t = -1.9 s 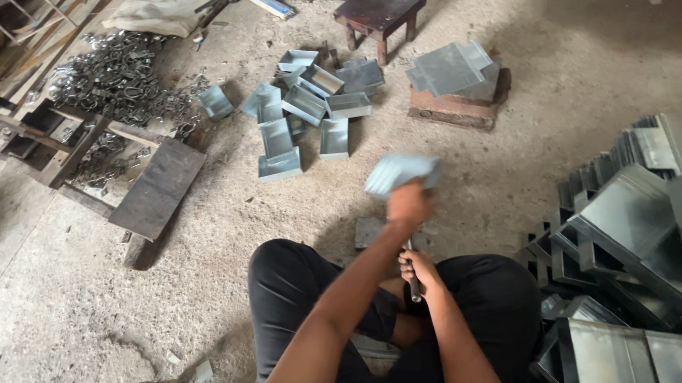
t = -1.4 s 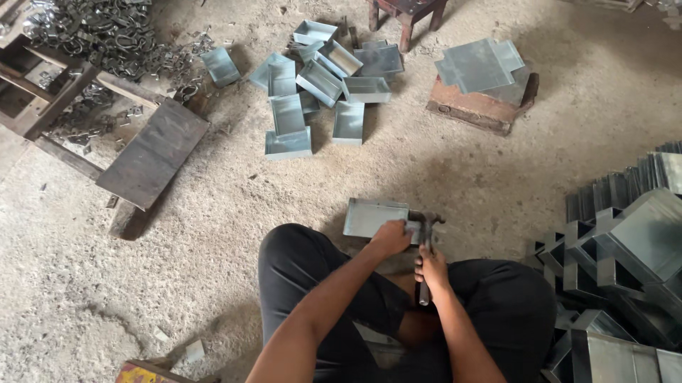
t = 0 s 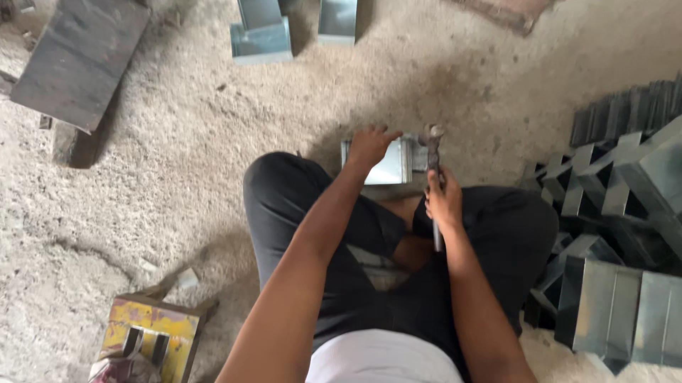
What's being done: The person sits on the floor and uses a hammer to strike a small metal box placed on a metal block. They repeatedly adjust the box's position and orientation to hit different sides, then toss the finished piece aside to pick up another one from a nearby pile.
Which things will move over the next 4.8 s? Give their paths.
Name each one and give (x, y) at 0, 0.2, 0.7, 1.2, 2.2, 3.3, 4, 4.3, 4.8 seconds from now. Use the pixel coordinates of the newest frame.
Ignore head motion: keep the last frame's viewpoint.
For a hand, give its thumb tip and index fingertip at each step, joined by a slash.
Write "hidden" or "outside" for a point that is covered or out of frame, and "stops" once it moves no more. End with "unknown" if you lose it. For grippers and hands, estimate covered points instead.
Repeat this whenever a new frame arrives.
ball-peen hammer: (434, 177) (431, 188) (454, 164) (442, 173) (412, 161) (416, 175) (422, 181) (437, 171) (549, 151)
small galvanized metal box: (378, 161) (378, 155) (377, 145) (376, 147) (410, 127) (410, 127) (409, 133) (406, 129) (400, 136)
left hand: (382, 143)/(400, 135) (388, 141)/(405, 128) (394, 139)/(394, 132) (392, 139)/(393, 132) (390, 145)/(382, 130) (390, 146)/(384, 129) (387, 149)/(381, 132) (383, 151)/(376, 131) (378, 147)/(375, 125)
right hand: (429, 176)/(428, 174) (429, 178)/(422, 179) (451, 163)/(451, 151) (436, 169)/(432, 162) (406, 167)/(415, 134) (411, 185)/(417, 155) (416, 186)/(424, 158) (430, 185)/(440, 159) (519, 182)/(555, 157)

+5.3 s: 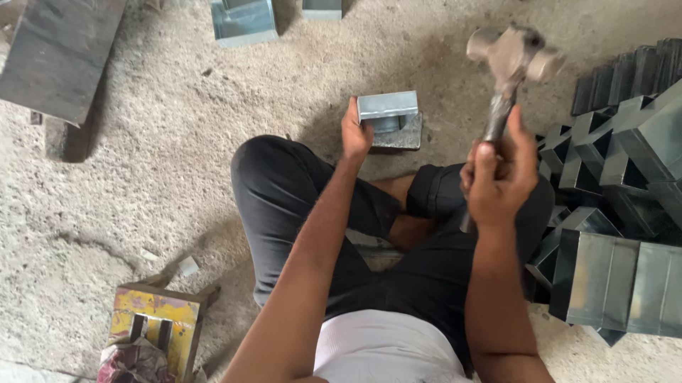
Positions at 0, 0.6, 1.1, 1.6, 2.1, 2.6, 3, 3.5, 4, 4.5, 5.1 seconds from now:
ball-peen hammer: (498, 115) (462, 127) (438, 160) (437, 158) (438, 157) (444, 145) (438, 153) (439, 159) (449, 144) (438, 148) (506, 124)
small galvanized metal box: (388, 110) (387, 112) (378, 122) (378, 134) (369, 121) (377, 114) (376, 114) (370, 111) (366, 139) (368, 134) (376, 118)
left hand: (365, 123)/(355, 97) (364, 119)/(354, 95) (356, 119)/(346, 101) (391, 125)/(384, 118) (388, 145)/(389, 130) (386, 102)/(373, 105) (387, 101)/(373, 106) (384, 127)/(402, 96) (377, 120)/(398, 103) (379, 117)/(397, 103) (390, 113)/(391, 104)
right hand: (482, 148)/(507, 114) (455, 146)/(472, 115) (433, 160)/(439, 141) (430, 164)/(439, 144) (429, 157)/(437, 135) (433, 152)/(454, 132) (430, 157)/(444, 135) (430, 161)/(442, 142) (438, 156)/(457, 133) (429, 157)/(439, 138) (488, 152)/(520, 123)

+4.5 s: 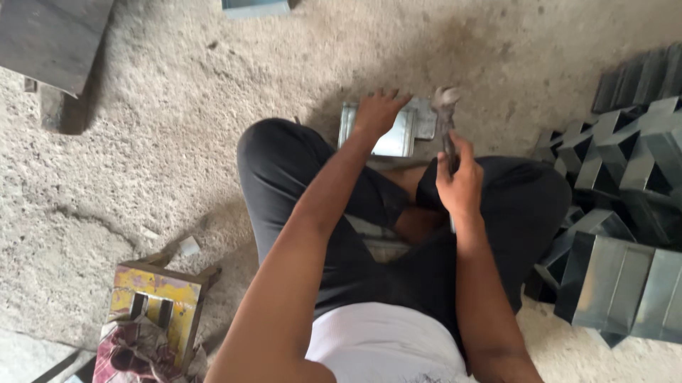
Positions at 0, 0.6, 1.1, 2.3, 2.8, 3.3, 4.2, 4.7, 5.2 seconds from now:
ball-peen hammer: (449, 147) (524, 126) (487, 120) (495, 107) (421, 108) (467, 138) (449, 158) (435, 150) (412, 137)
small galvanized metal box: (377, 130) (386, 113) (383, 113) (418, 90) (419, 86) (398, 133) (372, 107) (375, 124) (381, 121)
left hand: (389, 112)/(408, 98) (400, 109)/(402, 100) (398, 106)/(399, 101) (394, 110)/(390, 91) (395, 109)/(385, 87) (376, 119)/(370, 96) (368, 123)/(364, 85) (390, 155)/(364, 113) (381, 153)/(365, 117)
right hand: (439, 156)/(451, 137) (503, 155)/(538, 125) (479, 133)/(496, 105) (466, 151)/(510, 118) (416, 130)/(429, 96) (456, 149)/(470, 123) (443, 159)/(452, 141) (426, 151)/(443, 131) (408, 140)/(415, 118)

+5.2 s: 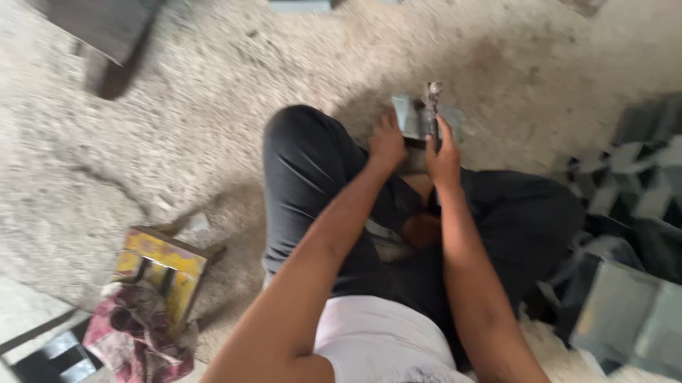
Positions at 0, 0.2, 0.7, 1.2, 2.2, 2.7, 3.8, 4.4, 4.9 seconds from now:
ball-peen hammer: (434, 133) (439, 130) (447, 148) (458, 150) (463, 147) (523, 143) (478, 133) (464, 171) (471, 158)
small galvanized metal box: (403, 115) (387, 99) (391, 110) (395, 86) (409, 86) (412, 103) (448, 94) (409, 93) (409, 130)
left hand: (398, 147)/(388, 109) (394, 122)/(374, 88) (385, 138)/(377, 105) (372, 86)/(378, 56) (423, 113)/(420, 108) (436, 85)/(424, 95) (415, 92)/(414, 108) (429, 116)/(429, 106) (392, 113)/(391, 84)
right hand: (429, 136)/(439, 115) (436, 137)/(447, 122) (443, 145)/(448, 134) (453, 144)/(462, 133) (455, 150)/(474, 129) (493, 170)/(534, 150) (458, 167)/(481, 147) (452, 178)/(470, 158) (462, 167)/(483, 143)

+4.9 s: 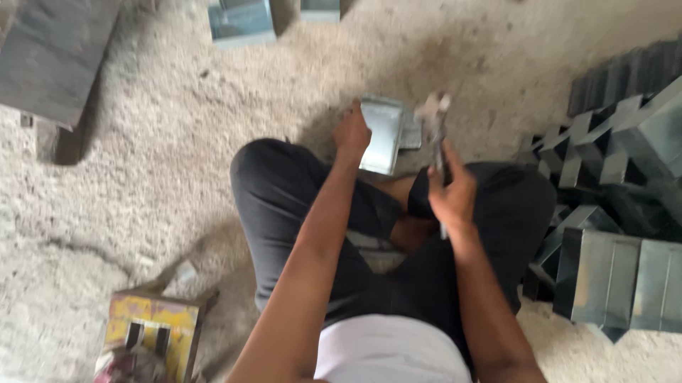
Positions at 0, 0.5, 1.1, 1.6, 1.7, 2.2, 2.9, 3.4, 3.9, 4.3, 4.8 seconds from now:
ball-peen hammer: (439, 154) (444, 130) (438, 157) (420, 145) (412, 140) (427, 150) (435, 145) (459, 139) (399, 137) (419, 153) (435, 166)
small galvanized metal box: (378, 135) (381, 135) (379, 118) (374, 116) (374, 113) (373, 123) (373, 101) (400, 99) (407, 94) (405, 99) (367, 128)
left hand: (359, 121)/(353, 94) (360, 123)/(354, 99) (368, 109)/(368, 78) (377, 106)/(384, 72) (377, 106)/(382, 73) (358, 109)/(356, 80) (389, 113)/(388, 99) (367, 107)/(376, 109) (372, 103)/(379, 111) (370, 102)/(372, 106) (399, 138)/(392, 136)
right hand: (433, 164)/(448, 138) (438, 145)/(448, 118) (429, 166)/(442, 143) (415, 154)/(425, 140) (406, 152)/(417, 138) (419, 152)/(432, 139) (427, 151)/(438, 134) (441, 174)/(471, 142) (400, 162)/(402, 133) (419, 171)/(426, 144) (427, 170)/(436, 152)

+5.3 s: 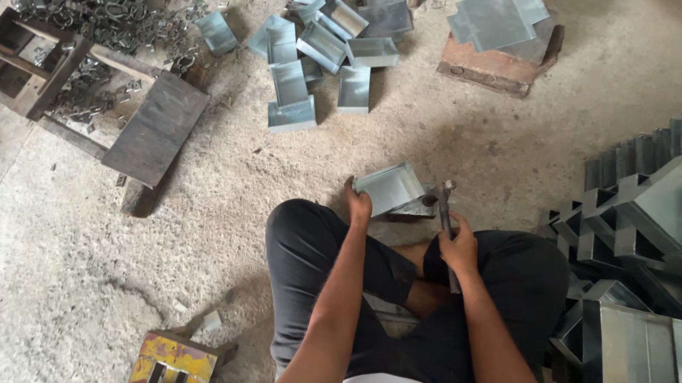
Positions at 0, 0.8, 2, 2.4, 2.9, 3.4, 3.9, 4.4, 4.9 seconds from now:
ball-peen hammer: (447, 226) (442, 229) (438, 227) (437, 228) (441, 210) (428, 221) (433, 220) (433, 217) (425, 215)
small galvanized metal box: (389, 189) (419, 187) (419, 183) (418, 188) (422, 188) (409, 206) (409, 189) (408, 182) (415, 182)
left hand: (364, 190)/(353, 175) (437, 160)/(443, 143) (439, 160)/(437, 151) (440, 164)/(437, 155) (445, 159)/(441, 149) (435, 176)/(433, 167) (434, 166)/(433, 156) (432, 155)/(432, 148) (435, 153)/(436, 145)
right hand: (440, 231)/(451, 211) (438, 219)/(436, 221) (433, 209)/(432, 223) (434, 214)/(432, 226) (441, 207)/(437, 220) (428, 196)/(425, 210) (429, 209)/(428, 228) (432, 206)/(430, 214) (421, 194)/(427, 198)

